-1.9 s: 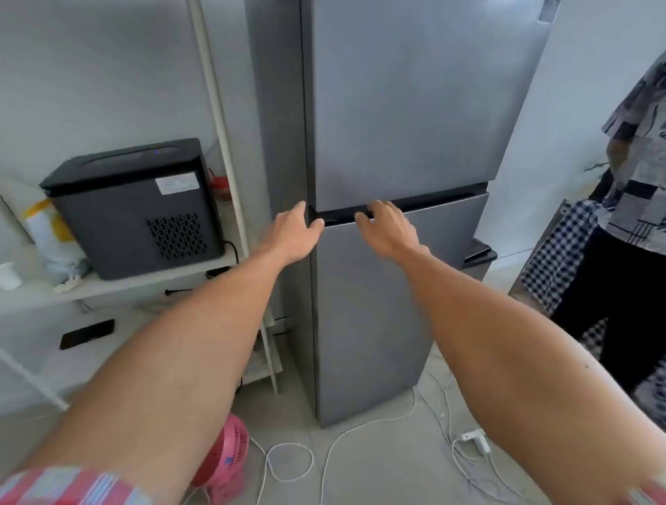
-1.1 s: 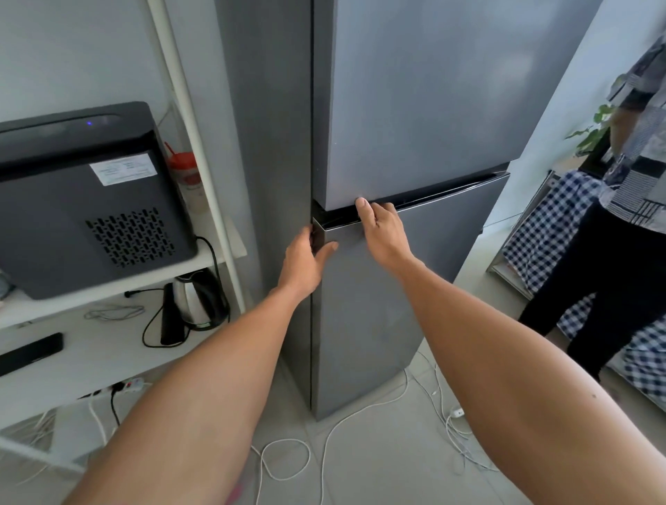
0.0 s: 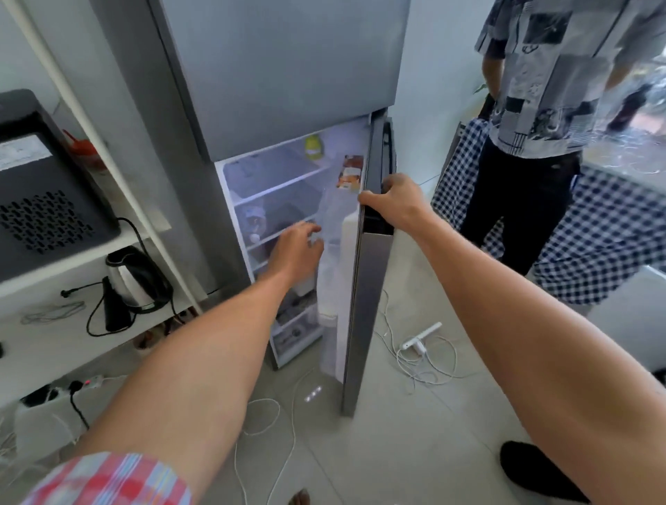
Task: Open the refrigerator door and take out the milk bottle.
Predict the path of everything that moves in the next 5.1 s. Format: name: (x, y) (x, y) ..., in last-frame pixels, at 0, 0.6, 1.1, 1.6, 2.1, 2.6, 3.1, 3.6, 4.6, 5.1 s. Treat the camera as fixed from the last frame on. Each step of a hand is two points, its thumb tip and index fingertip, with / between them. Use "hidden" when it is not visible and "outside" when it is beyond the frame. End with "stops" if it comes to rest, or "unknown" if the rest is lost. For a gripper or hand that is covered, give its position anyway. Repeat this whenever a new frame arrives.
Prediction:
grey lower refrigerator door: (359, 266) (420, 243) (425, 230) (421, 222) (426, 218) (426, 240) (381, 261) (294, 270) (289, 223) (276, 249)
white plastic milk bottle: (331, 286) (331, 286) (331, 286) (440, 279) (421, 284) (393, 282) (316, 275) (227, 249) (195, 231) (209, 226)
blue bottle cap: hidden hidden hidden (448, 245) (403, 259) (379, 243) (308, 221) (204, 191) (162, 168) (178, 159)
left hand: (319, 240)/(318, 230) (430, 259)/(436, 248) (448, 258)/(458, 243) (430, 267)/(430, 283) (396, 269)/(404, 270) (368, 254)/(380, 270) (292, 229)/(302, 246) (194, 201)/(206, 231) (157, 184)/(160, 212) (168, 171)/(172, 203)
right hand: (360, 196)/(380, 204) (508, 193)/(509, 202) (534, 185)/(538, 192) (527, 186)/(535, 195) (518, 189)/(525, 203) (510, 190)/(511, 201) (414, 209)/(421, 212) (289, 215)/(302, 202) (249, 206)/(234, 169) (239, 227)/(230, 251)

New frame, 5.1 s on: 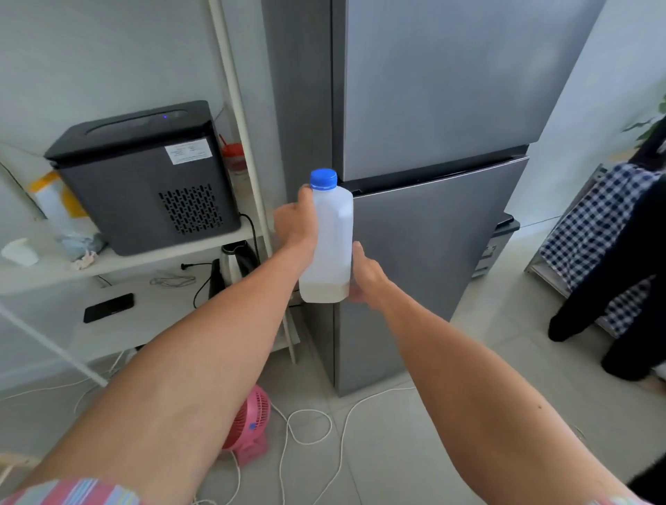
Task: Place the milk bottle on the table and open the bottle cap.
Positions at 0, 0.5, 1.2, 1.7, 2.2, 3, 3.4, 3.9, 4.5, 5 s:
white plastic milk bottle: (327, 242) (396, 265) outside hidden hidden hidden hidden hidden hidden hidden
blue bottle cap: (324, 178) (408, 194) outside hidden hidden hidden hidden hidden hidden hidden
left hand: (312, 188)/(307, 217) (391, 200)/(384, 233) outside unknown
right hand: (355, 248)/(339, 269) (423, 273)/(400, 286) outside unknown

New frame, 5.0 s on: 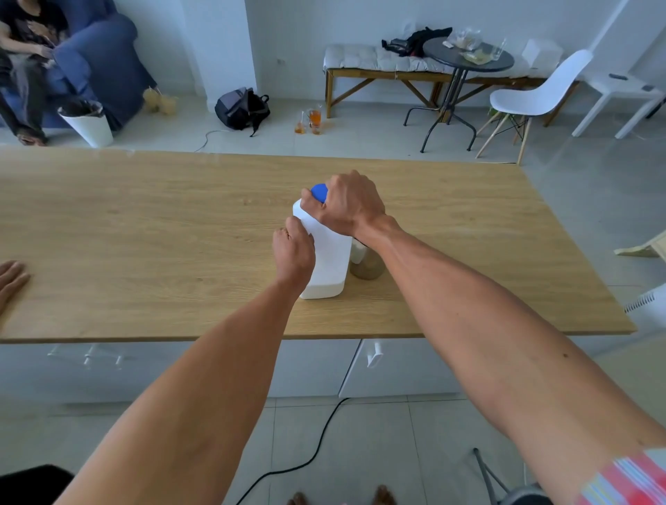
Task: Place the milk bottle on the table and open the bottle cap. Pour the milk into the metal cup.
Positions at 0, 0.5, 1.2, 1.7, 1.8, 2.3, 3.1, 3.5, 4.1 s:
blue bottle cap: (322, 193) (323, 194) (323, 192) (373, 228) (374, 252) (368, 295) stops
left hand: (295, 228)/(297, 242) (295, 229)/(302, 245) (294, 228)/(304, 242) (295, 228)/(298, 242) (297, 228)/(297, 242) (297, 228)/(297, 242) (295, 227)/(297, 241) (295, 226)/(300, 240) (300, 199)/(293, 218)
right hand: (306, 192)/(342, 206) (311, 198)/(341, 201) (311, 197)/(333, 192) (361, 238)/(372, 226) (361, 262)/(375, 249) (357, 301)/(367, 291) (416, 238)/(405, 228) (398, 255)/(394, 263) (389, 263)/(379, 268)

